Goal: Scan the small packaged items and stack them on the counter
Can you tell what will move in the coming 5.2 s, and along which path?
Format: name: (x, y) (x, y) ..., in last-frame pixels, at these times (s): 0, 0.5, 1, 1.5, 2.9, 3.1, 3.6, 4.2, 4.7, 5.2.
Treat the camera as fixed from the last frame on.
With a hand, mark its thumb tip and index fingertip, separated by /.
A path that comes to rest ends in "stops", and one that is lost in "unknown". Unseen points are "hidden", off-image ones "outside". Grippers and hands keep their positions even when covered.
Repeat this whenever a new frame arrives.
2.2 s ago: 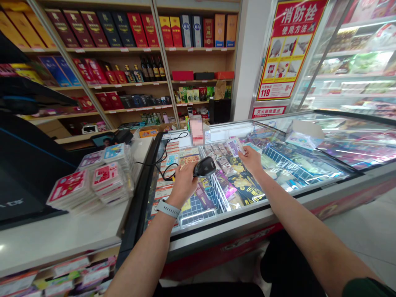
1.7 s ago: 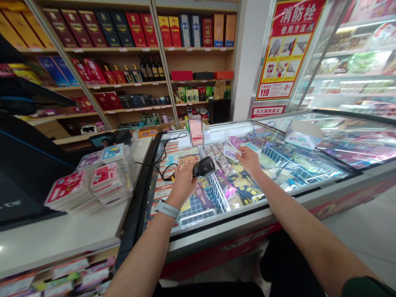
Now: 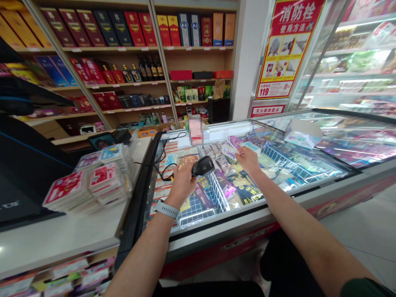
right hand: (237, 154)/(237, 153) (237, 154)/(237, 152) (237, 154)/(237, 153) (236, 153)/(238, 152) (232, 152)/(235, 152) stops

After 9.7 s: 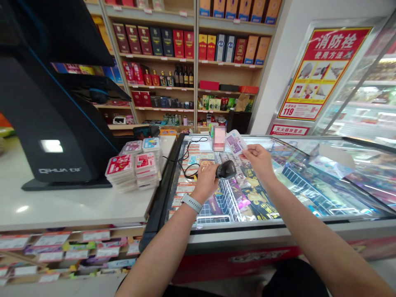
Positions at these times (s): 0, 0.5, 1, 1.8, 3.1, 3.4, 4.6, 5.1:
small clear box with purple label: (236, 143) (207, 142) (174, 151) (141, 160) (142, 160) (142, 159) (145, 159) (145, 159)
left hand: (215, 177)/(221, 167) (215, 178)/(221, 166) (222, 169)/(221, 164) (215, 179)/(221, 166) (215, 179)/(221, 166) (216, 179)/(221, 166) (216, 176)/(222, 167) (214, 179)/(221, 167)
right hand: (242, 149)/(246, 149) (213, 148)/(218, 146) (185, 154)/(183, 151) (139, 168)/(137, 167) (139, 168)/(142, 168) (141, 167)/(142, 169) (199, 153)/(199, 154) (231, 151)/(230, 153)

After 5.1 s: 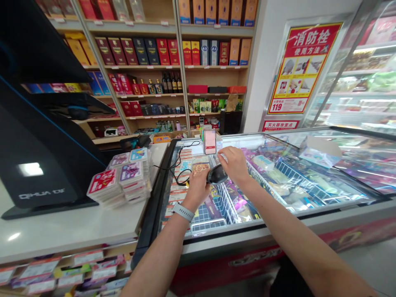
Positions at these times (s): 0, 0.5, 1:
right hand: (219, 154)/(218, 156) (239, 158)/(239, 159) (254, 161)/(254, 160)

